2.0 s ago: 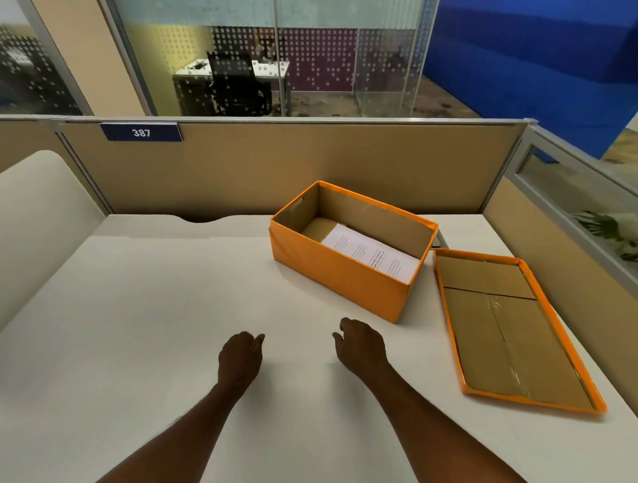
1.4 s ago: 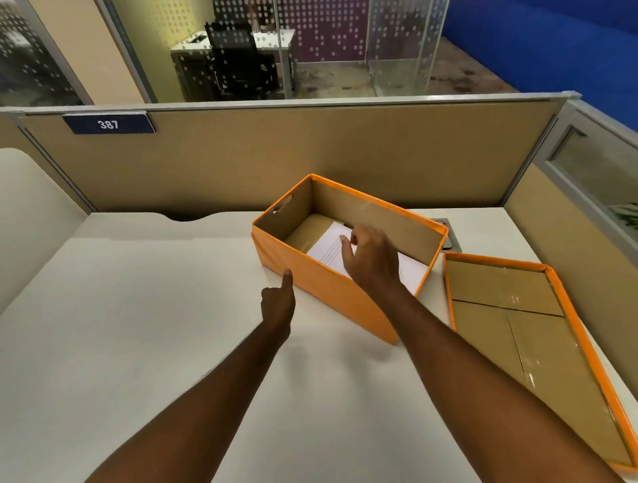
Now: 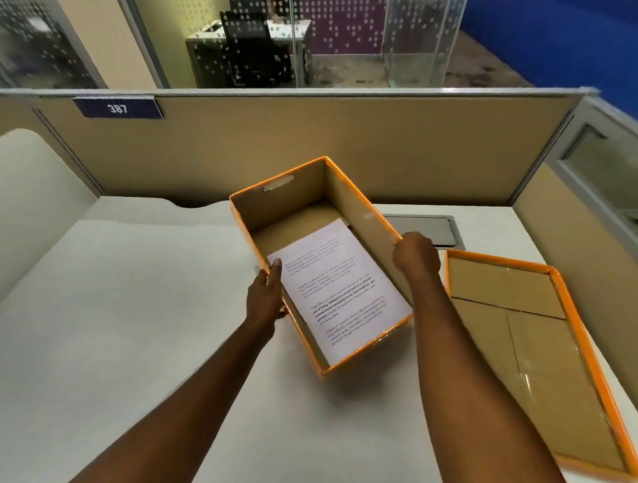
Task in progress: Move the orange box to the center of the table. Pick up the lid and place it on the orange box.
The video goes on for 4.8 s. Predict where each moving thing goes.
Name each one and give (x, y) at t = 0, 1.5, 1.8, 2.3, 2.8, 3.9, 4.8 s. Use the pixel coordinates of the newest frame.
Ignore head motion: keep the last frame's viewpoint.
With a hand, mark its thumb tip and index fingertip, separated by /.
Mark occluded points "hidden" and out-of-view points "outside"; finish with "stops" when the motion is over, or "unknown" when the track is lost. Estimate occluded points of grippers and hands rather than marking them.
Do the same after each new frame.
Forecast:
orange cardboard box: (324, 264) (120, 425) outside stops
orange box lid: (528, 349) (528, 349) (528, 349) (528, 349) (516, 353) (413, 307) (249, 276)
left hand: (274, 260)/(280, 270) (188, 330)/(177, 313) (288, 330)/(286, 325) (447, 354)/(429, 372) (471, 343)/(460, 362) (336, 294)/(346, 309) (142, 270)/(160, 277)
right hand: (397, 252)/(403, 250) (289, 375)/(319, 380) (342, 359)/(363, 369) (488, 352)/(505, 359) (569, 373)/(612, 379) (504, 345)/(512, 347) (283, 325)/(281, 320)

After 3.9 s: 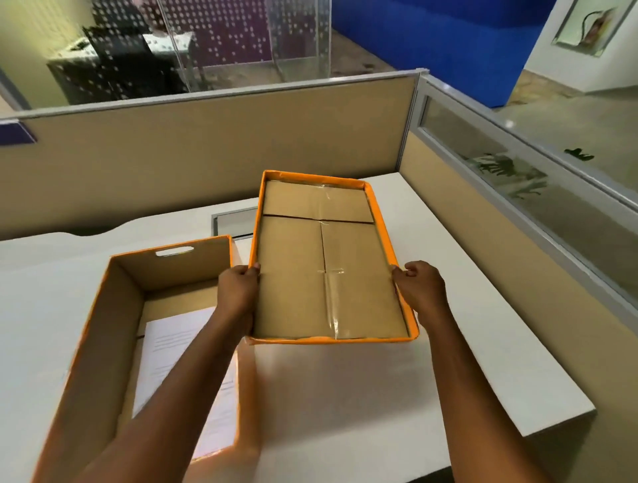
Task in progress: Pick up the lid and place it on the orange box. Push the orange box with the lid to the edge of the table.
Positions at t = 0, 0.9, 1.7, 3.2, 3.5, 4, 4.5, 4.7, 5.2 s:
orange box lid: (327, 261) (139, 264) (113, 257) (156, 356) (158, 354) (158, 353) (158, 352) (165, 352) (171, 349)
left hand: (254, 261)/(265, 272) (42, 257)/(65, 271) outside/(12, 244) (53, 364)/(71, 344) (59, 366)/(75, 346) (61, 368)/(78, 349) (57, 336)/(50, 317) (80, 304)/(78, 287) (92, 297)/(88, 283)
right hand: (394, 265)/(402, 268) (192, 271)/(194, 274) (198, 229)/(234, 213) (208, 332)/(234, 310) (211, 335)/(238, 311) (215, 336)/(238, 313) (205, 306)/(237, 276) (189, 284)/(216, 254) (187, 279)/(216, 251)

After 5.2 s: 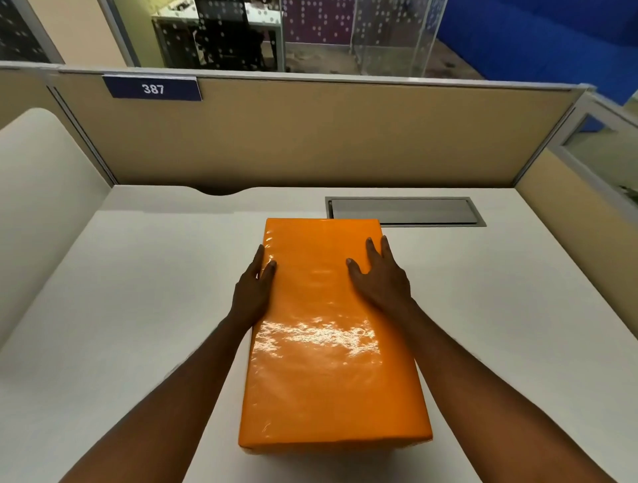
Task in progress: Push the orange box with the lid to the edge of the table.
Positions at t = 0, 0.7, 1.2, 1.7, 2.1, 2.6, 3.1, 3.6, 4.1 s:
orange cardboard box: (334, 449) (334, 449) (334, 449) (332, 465) (221, 410) (70, 299) (61, 270) (61, 261) (63, 260)
orange box lid: (327, 324) (329, 326) (328, 327) (330, 329) (258, 292) (113, 210) (94, 198) (95, 189) (92, 186)
left hand: (270, 260)/(259, 245) (251, 266)/(250, 269) (256, 342)/(254, 325) (245, 402)/(248, 372) (147, 342)/(158, 321) (6, 253)/(23, 245) outside/(9, 230) outside/(16, 228) (18, 224)/(19, 223)
right hand: (350, 260)/(372, 238) (392, 263)/(401, 257) (393, 347)/(404, 322) (413, 372)/(408, 344) (312, 338)/(324, 309) (168, 238)/(188, 221) (144, 218)/(164, 207) (140, 216)/(158, 204) (134, 212)/(153, 202)

